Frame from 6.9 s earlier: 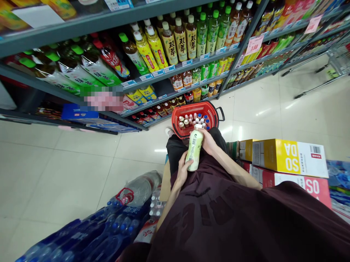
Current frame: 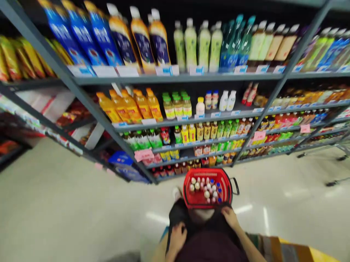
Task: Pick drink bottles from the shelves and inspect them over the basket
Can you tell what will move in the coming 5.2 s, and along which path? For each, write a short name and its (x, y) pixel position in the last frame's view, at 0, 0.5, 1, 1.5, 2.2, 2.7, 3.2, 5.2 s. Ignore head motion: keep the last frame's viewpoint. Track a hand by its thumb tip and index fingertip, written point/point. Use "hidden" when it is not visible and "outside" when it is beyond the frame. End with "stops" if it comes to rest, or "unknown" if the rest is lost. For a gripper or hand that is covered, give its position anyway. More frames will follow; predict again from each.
left hand: (186, 222)/(183, 218) (188, 231)/(187, 227) (192, 225)/(183, 219) (190, 216)/(185, 211) (191, 210)/(186, 214) (190, 211)/(186, 215) (189, 210)/(185, 216) (203, 216)/(207, 209)
right hand: (221, 210)/(220, 213) (227, 212)/(226, 213) (224, 213)/(223, 210) (216, 196)/(217, 194) (212, 200)/(212, 199) (206, 198)/(210, 195) (206, 202)/(205, 205) (218, 207)/(217, 203)

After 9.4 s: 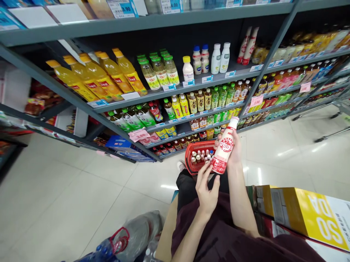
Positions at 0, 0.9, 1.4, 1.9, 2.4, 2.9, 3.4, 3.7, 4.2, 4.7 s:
red and white drink bottle: (225, 146) (224, 146) (223, 147) (220, 151) (222, 154) (226, 154) (223, 159) (224, 158) (226, 159) (222, 155)
left hand: (216, 176)/(213, 166) (215, 174)/(210, 168) (213, 171)/(211, 164) (220, 177)/(209, 170) (214, 176)/(210, 173) (215, 178)/(205, 166) (201, 173)/(208, 170) (204, 174)/(208, 170) (207, 174)/(208, 171) (216, 178)/(210, 176)
right hand: (233, 131)/(223, 131) (232, 131)/(223, 131) (231, 130)/(222, 131) (222, 135)/(219, 133) (231, 133)/(228, 134) (242, 134)/(235, 133) (240, 132)/(233, 133) (241, 132)/(233, 133) (241, 133)/(233, 132) (230, 131)/(225, 131)

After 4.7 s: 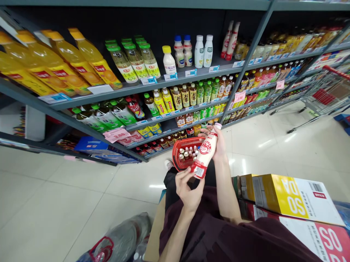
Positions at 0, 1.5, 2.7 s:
left hand: (201, 174)/(195, 173) (192, 174)/(188, 169) (208, 179)/(195, 176)
right hand: (213, 127)/(209, 127) (221, 126)/(215, 125) (219, 126)/(210, 125)

